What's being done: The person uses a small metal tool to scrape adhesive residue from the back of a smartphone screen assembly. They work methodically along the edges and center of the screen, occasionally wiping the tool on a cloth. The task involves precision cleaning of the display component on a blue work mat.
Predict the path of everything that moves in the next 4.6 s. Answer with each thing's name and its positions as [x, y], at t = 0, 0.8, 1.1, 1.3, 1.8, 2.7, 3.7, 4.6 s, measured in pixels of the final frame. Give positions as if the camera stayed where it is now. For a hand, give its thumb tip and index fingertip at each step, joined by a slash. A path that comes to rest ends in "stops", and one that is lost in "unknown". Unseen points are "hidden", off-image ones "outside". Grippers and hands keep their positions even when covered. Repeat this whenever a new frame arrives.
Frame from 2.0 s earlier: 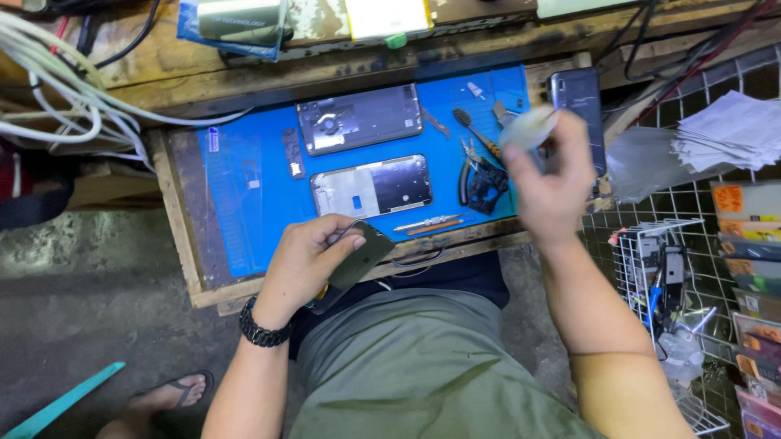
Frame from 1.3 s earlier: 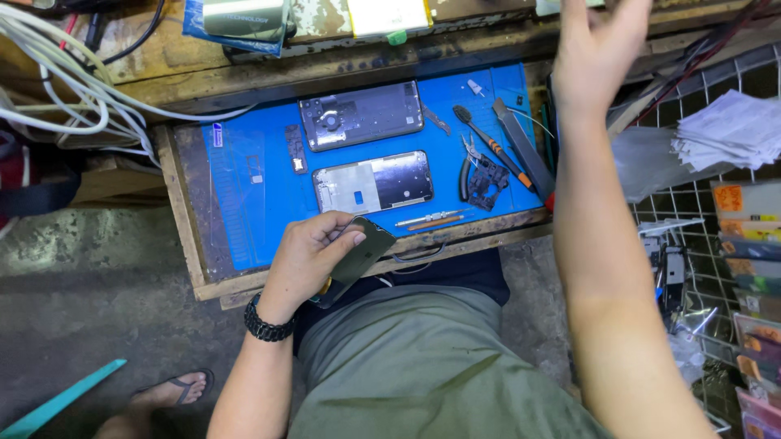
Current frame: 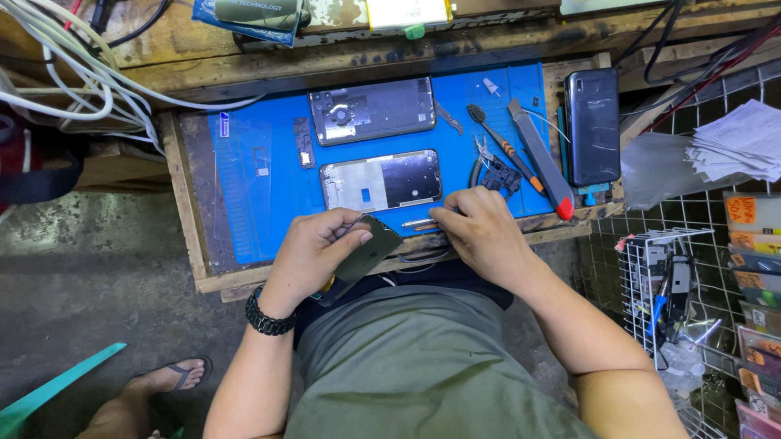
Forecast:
red and grey utility knife: [541, 159] [536, 156] [512, 181] [465, 223] [448, 213] [451, 217] [457, 219] [509, 177]
right hand: [448, 231]/[431, 213] [527, 145]/[533, 116] [514, 187]/[493, 151] [429, 224]/[421, 200] [392, 230]/[395, 207] [393, 232]/[398, 215] [396, 239]/[404, 221] [442, 171]/[463, 164]

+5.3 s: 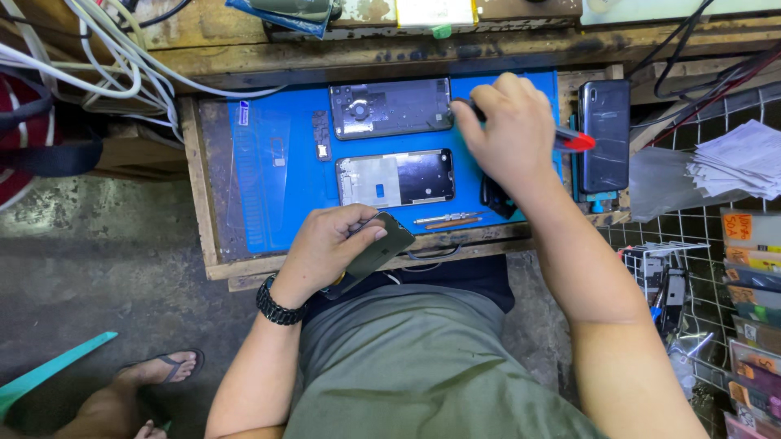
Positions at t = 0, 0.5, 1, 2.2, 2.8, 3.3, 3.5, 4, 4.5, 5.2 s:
dark phone screen with flex cable: [369, 254] [371, 238] [382, 218] [648, 16] [646, 23] stops
red and grey utility knife: [525, 127] [575, 161] [563, 160] stops
thin brown-handled scraper: [453, 223] [453, 223] [453, 223] [453, 223] [453, 223] [453, 223] [453, 223] [455, 221] [462, 208] [472, 190]
left hand: [383, 232]/[379, 220] [364, 214]/[364, 201] [357, 196]/[353, 184] [352, 214]/[345, 201] [389, 221]/[382, 186] [398, 216]/[393, 175] [396, 218]/[391, 177] [397, 220]/[388, 181] [396, 219]/[390, 185] [411, 215]/[410, 177]
right hand: [456, 110]/[476, 109] [559, 138]/[566, 110] [512, 163]/[519, 145] [668, 34]/[667, 32] [649, 66]/[672, 36] [462, 237]/[452, 215] [460, 236]/[451, 214] [458, 239]/[457, 224] [463, 240]/[458, 226] [464, 209]/[466, 194]

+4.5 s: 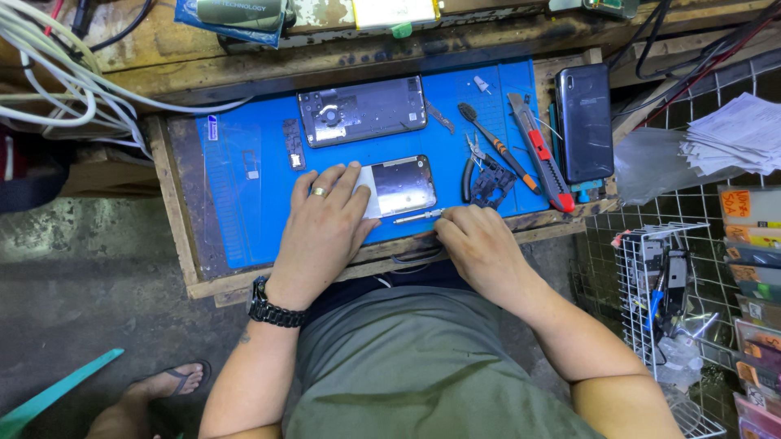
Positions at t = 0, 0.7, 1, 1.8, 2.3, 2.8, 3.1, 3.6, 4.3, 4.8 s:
thin brown-handled scraper: [434, 212] [442, 192] [440, 196] [440, 197] [437, 185] [437, 183] [437, 184] [439, 181] [440, 179] [437, 173]
left hand: [375, 225]/[365, 192] [390, 221]/[385, 182] stops
right hand: [445, 242]/[438, 228] [443, 210]/[443, 195] [437, 206]/[443, 194] [430, 199]/[440, 194] [429, 197]/[437, 187] [429, 197]/[436, 188] [430, 197]/[437, 188] [429, 198]/[437, 187] [431, 192]/[438, 184] [432, 188]/[438, 182]

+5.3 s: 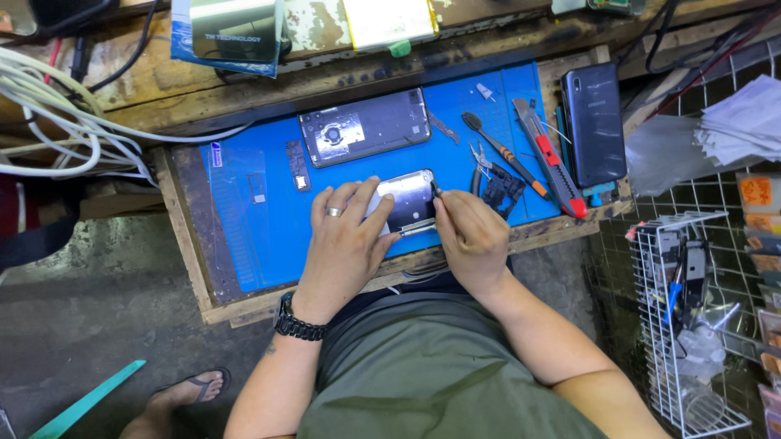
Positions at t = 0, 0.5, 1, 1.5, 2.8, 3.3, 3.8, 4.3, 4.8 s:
thin brown-handled scraper: [439, 195] [439, 189] [450, 190] [470, 171] [461, 172] [460, 172] [462, 169] [453, 174] [452, 175]
left hand: [397, 237]/[392, 199] [396, 239]/[393, 200] [396, 239]/[391, 200] [396, 238]/[390, 199] [396, 238]/[389, 199] [395, 239]/[387, 201] [391, 243]/[386, 202] [379, 245]/[370, 209] [380, 245]/[369, 210]
right hand: [438, 198]/[443, 192] [438, 193]/[441, 187] [442, 189]/[446, 182] [453, 177]/[450, 166] [441, 179]/[438, 170] [442, 180]/[437, 170] [442, 178]/[439, 168] [432, 183]/[434, 173] [429, 184]/[429, 177]

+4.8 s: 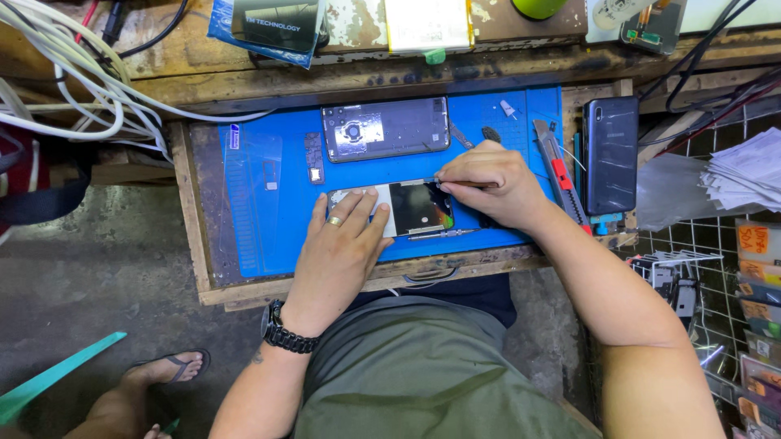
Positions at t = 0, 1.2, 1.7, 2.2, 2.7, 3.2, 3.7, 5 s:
thin brown-handled scraper: [469, 183] [464, 185] [467, 185] [476, 187] [486, 214] [463, 202] [461, 201] [452, 197]
right hand: [445, 189]/[446, 182] [444, 191]/[444, 188] [442, 191]/[441, 187] [457, 193]/[454, 181] [465, 214]/[464, 199] [445, 204]/[439, 193] [446, 205]/[440, 196] [436, 206]/[429, 197]

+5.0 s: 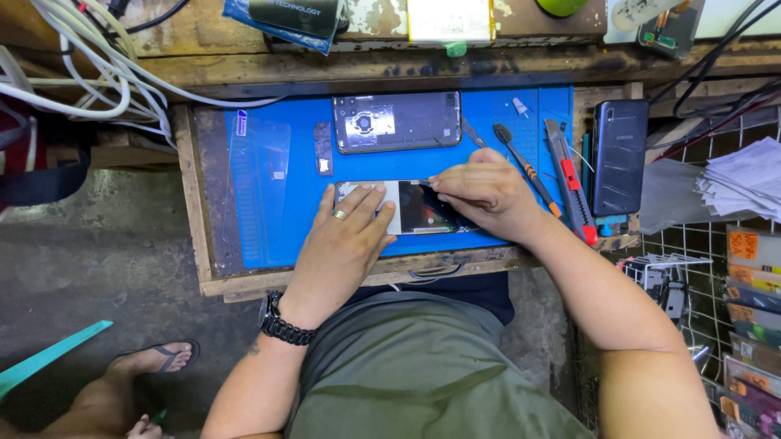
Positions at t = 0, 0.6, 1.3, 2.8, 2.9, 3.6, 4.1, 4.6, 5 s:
thin brown-handled scraper: [461, 191] [466, 188] [453, 191] [439, 195] [435, 190] [426, 190] [425, 189] [419, 187] [418, 190]
right hand: [444, 200]/[437, 191] [451, 197]/[444, 188] [437, 201]/[430, 191] [426, 199]/[419, 189] [421, 200]/[413, 190] [414, 199]/[407, 190] [410, 198]/[402, 187] [404, 198]/[396, 188] [400, 197]/[392, 188]

